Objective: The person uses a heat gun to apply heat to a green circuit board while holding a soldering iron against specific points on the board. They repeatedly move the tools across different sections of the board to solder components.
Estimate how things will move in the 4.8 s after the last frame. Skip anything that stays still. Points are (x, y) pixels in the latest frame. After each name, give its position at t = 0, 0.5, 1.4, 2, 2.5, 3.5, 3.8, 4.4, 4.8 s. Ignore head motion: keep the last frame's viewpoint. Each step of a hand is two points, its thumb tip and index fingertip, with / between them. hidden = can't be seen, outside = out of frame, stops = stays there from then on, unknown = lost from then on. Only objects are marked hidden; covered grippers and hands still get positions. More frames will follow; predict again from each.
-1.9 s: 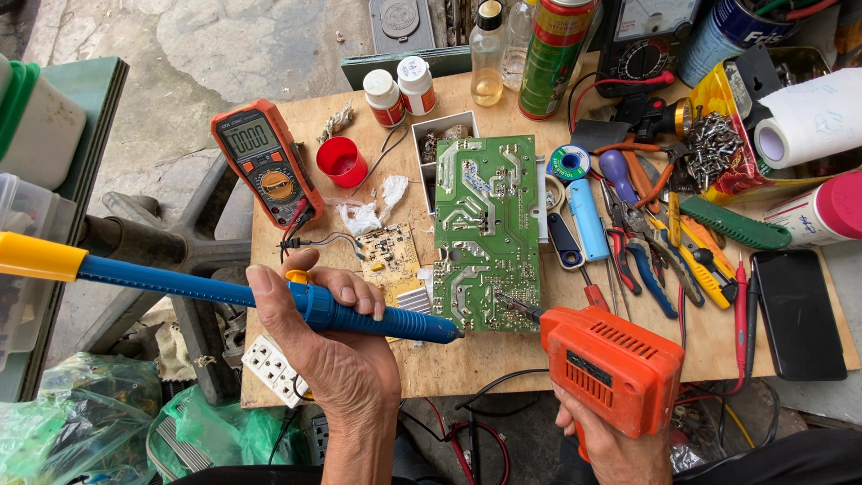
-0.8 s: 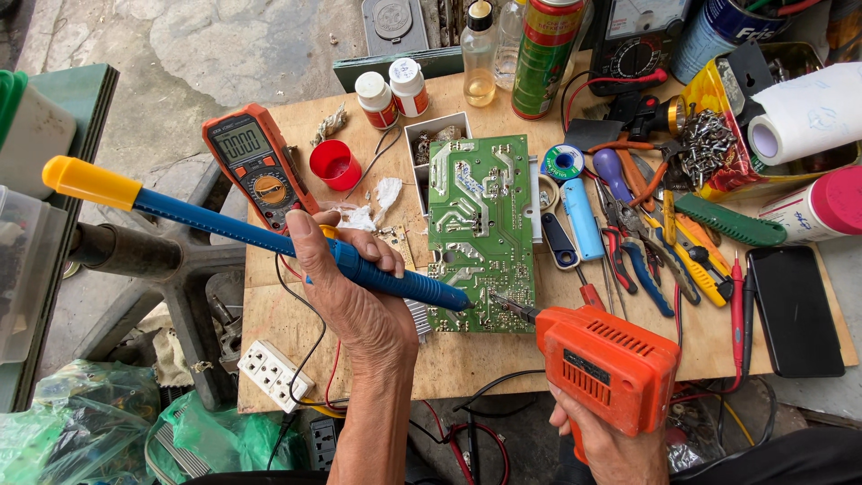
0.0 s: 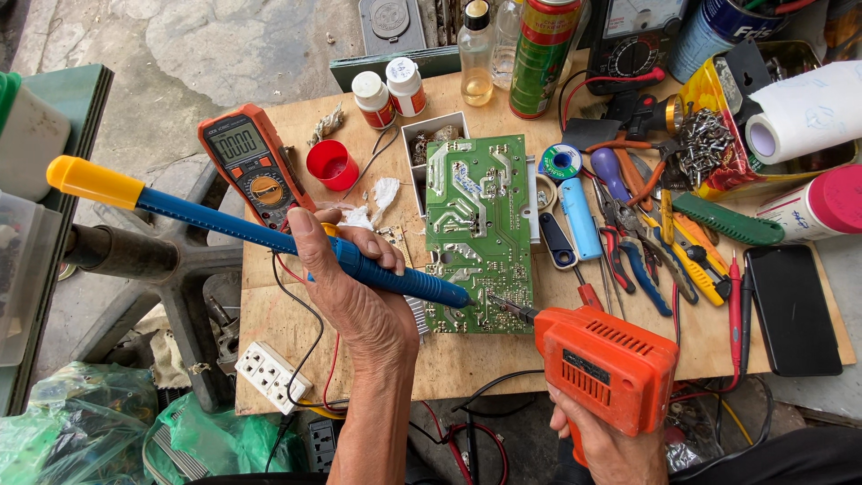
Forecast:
blue and yellow desoldering pump: (264, 237) (292, 222) (323, 201) (341, 194) (317, 193) (327, 195) (331, 191) (223, 269) (219, 311)
orange soldering gun: (603, 365) (605, 366) (606, 369) (607, 369) (606, 369) (608, 369) (607, 370) (688, 388) (676, 393)
left hand: (295, 222)/(334, 221) (321, 209)/(359, 208) (327, 230)/(386, 195) (384, 217)/(389, 186) (381, 219)/(375, 181) (384, 220)/(385, 187) (389, 219)/(394, 193) (274, 248)/(237, 207) (265, 283)/(247, 254)
right hand: (556, 389)/(558, 419) (556, 388)/(560, 422) (559, 395)/(557, 420) (557, 392)/(560, 421) (559, 393)/(561, 425) (560, 391)/(562, 425) (560, 394)/(562, 426) (621, 389)/(603, 380) (605, 401)/(599, 400)

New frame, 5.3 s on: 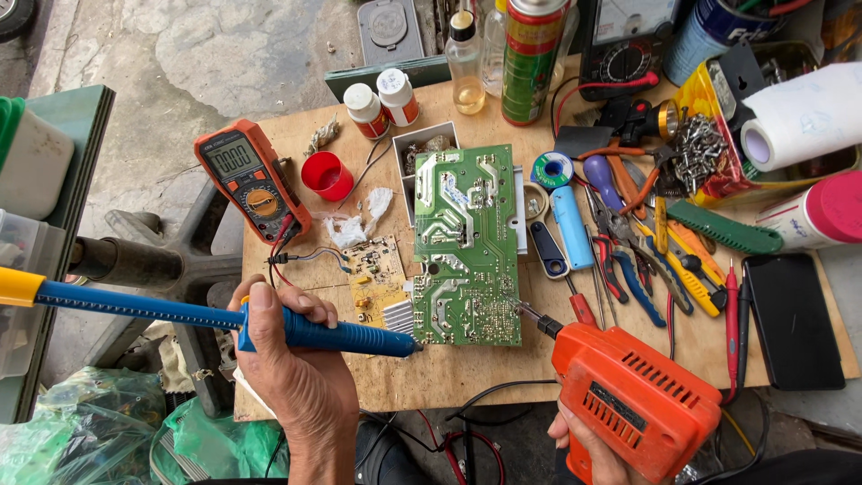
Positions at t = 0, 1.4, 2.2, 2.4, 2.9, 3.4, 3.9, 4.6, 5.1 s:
blue and yellow desoldering pump: (205, 317) (158, 368) (159, 360) (131, 349) (431, 457) (509, 453) (483, 443) (338, 317) (198, 292)
orange soldering gun: (630, 396) (408, 90) (415, 94) (469, 85) (671, 266) (726, 332) (643, 326) (693, 364) (604, 371)
left hand: (262, 292)/(263, 292) (191, 342)/(207, 322) (187, 333)/(205, 319) (209, 308)/(213, 319) (438, 472)/(419, 426) (493, 464)/(501, 426) (535, 456)/(543, 418) (406, 349)/(386, 321) (261, 264)/(278, 246)
right hand: (576, 402)/(565, 387) (408, 141)/(440, 176) (412, 142)/(441, 172) (443, 149)/(456, 161) (578, 311)/(578, 294) (637, 335)/(626, 348) (572, 341)/(572, 351) (620, 387)/(621, 404) (567, 406)/(568, 377)

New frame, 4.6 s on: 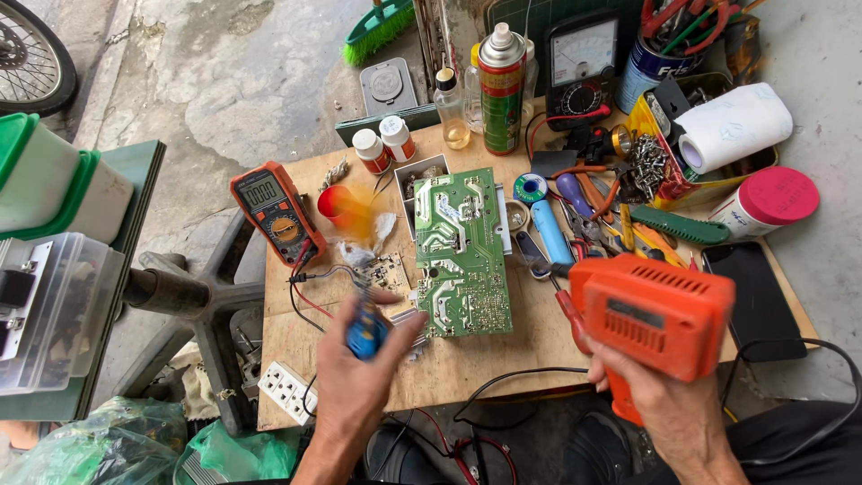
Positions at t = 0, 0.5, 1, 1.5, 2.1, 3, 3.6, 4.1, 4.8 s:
blue and yellow desoldering pump: (362, 299) (262, 272) (283, 271) (267, 279) (276, 279) (289, 292) (281, 297) (285, 294) (165, 350)
orange soldering gun: (648, 317) (592, 353) (584, 357) (575, 354) (580, 352) (579, 353) (580, 351) (581, 350) (593, 343)
left hand: (418, 320)/(400, 305) (307, 250)/(317, 241) (320, 239)/(332, 248) (319, 245)/(316, 253) (332, 249)/(327, 246) (303, 262)/(322, 264) (284, 271)/(311, 269) (321, 254)/(318, 270) (197, 296)/(201, 304)
right hand: (594, 344)/(598, 358) (563, 385)/(562, 362) (556, 399)/(558, 361) (545, 389)/(551, 385) (550, 387)/(554, 363) (550, 387)/(553, 383) (551, 386)/(552, 381) (554, 384)/(553, 372) (558, 371)/(562, 326)

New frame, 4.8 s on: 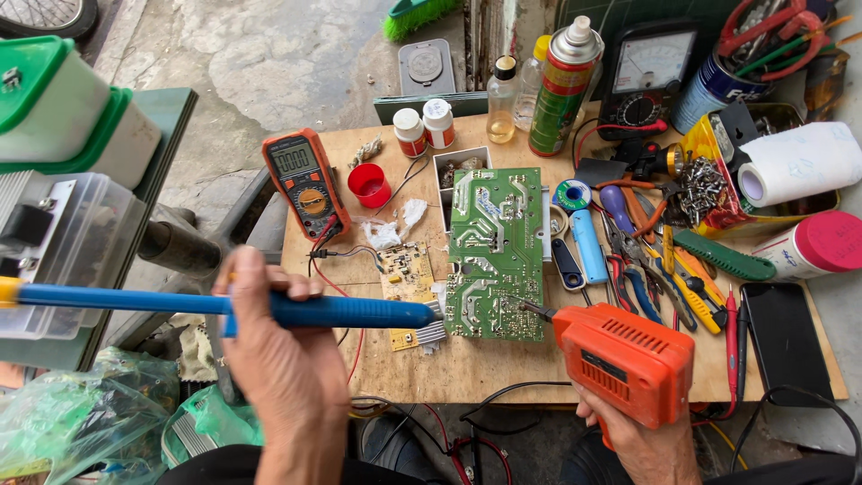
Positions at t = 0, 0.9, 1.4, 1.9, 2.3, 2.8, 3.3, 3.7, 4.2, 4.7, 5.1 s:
blue and yellow desoldering pump: (209, 306) (92, 332) (59, 353) (277, 307) (326, 251) (324, 250) (324, 255) (321, 257) (325, 257) stops
orange soldering gun: (622, 361) (673, 263) (702, 240) (633, 352) (611, 364) (600, 365) (597, 361) stops
left hand: (248, 253)/(248, 262) (121, 274)/(123, 284) (88, 291)/(98, 306) (316, 263)/(317, 276) (391, 217)/(378, 230) (392, 220)/(377, 229) (389, 226)/(377, 239) stops
right hand: (581, 383)/(590, 339) (607, 302)/(643, 228) (615, 255)/(623, 235) (585, 380)/(580, 378) (571, 385)/(565, 389) (561, 390)/(558, 403) (559, 387)/(556, 383) (558, 383)/(558, 396) (559, 382)/(556, 391) (556, 381)/(555, 393) (555, 384)/(558, 405)

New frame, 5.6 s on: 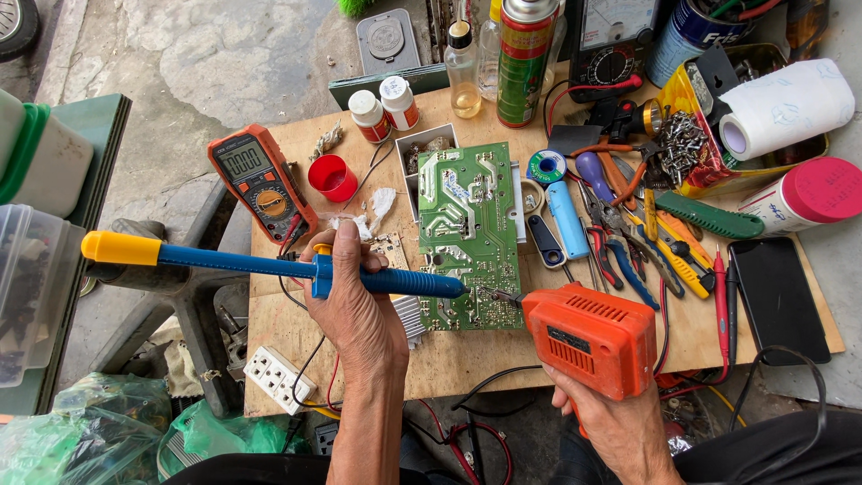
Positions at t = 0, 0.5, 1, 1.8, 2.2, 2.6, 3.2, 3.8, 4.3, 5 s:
right hand: (551, 366)/(551, 381) (548, 367)/(551, 388) (547, 367)/(550, 384) (552, 376)/(555, 366) (552, 379)/(557, 360) (553, 377)/(555, 376) (551, 371)/(553, 368) (550, 374)/(552, 375) stops

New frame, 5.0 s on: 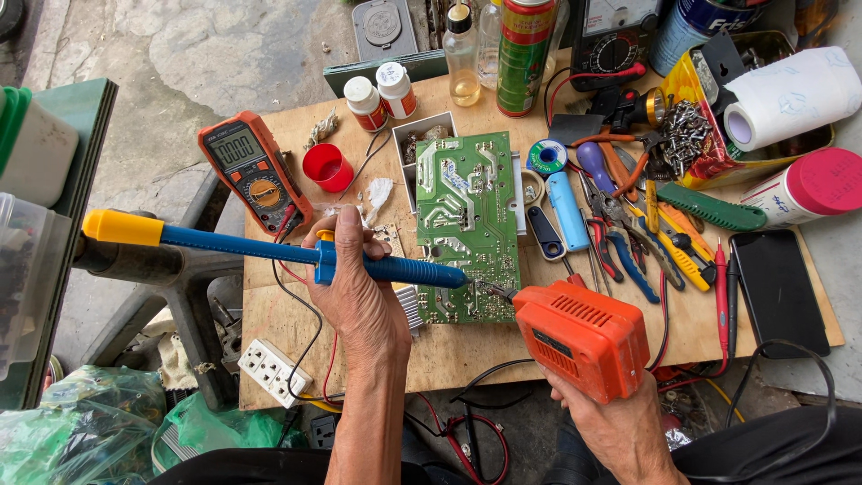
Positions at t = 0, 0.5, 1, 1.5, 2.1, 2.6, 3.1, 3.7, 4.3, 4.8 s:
blue and yellow desoldering pump: (279, 252) (276, 253) (278, 249) (305, 285) (523, 308) (502, 327) (376, 345) (378, 325) (361, 312) (351, 291)
orange soldering gun: (580, 339) (577, 341) (587, 328) (639, 230) (750, 177) (805, 203) (784, 136) (747, 132) (739, 155) (758, 177)
green circuit board: (467, 229) (467, 229) (467, 229) (467, 229) (464, 229) (452, 233) (455, 243) (449, 234) (445, 229) (455, 246)
left hand: (346, 212)/(339, 224) (347, 212)/(338, 227) (347, 209)/(340, 222) (365, 279)/(364, 282) (538, 316)/(518, 299) (485, 327)/(497, 289) (410, 332)/(386, 319) (383, 292)/(374, 291) (369, 275)/(365, 271) (368, 264)/(362, 249)
right hand: (549, 374)/(554, 366) (550, 380)/(559, 351) (553, 360)/(560, 376) (591, 273)/(595, 284) (690, 208)/(693, 193) (802, 159)/(763, 171) (748, 166)/(726, 154) (709, 156)/(693, 141) (719, 168)/(709, 155) (753, 172)/(723, 143)

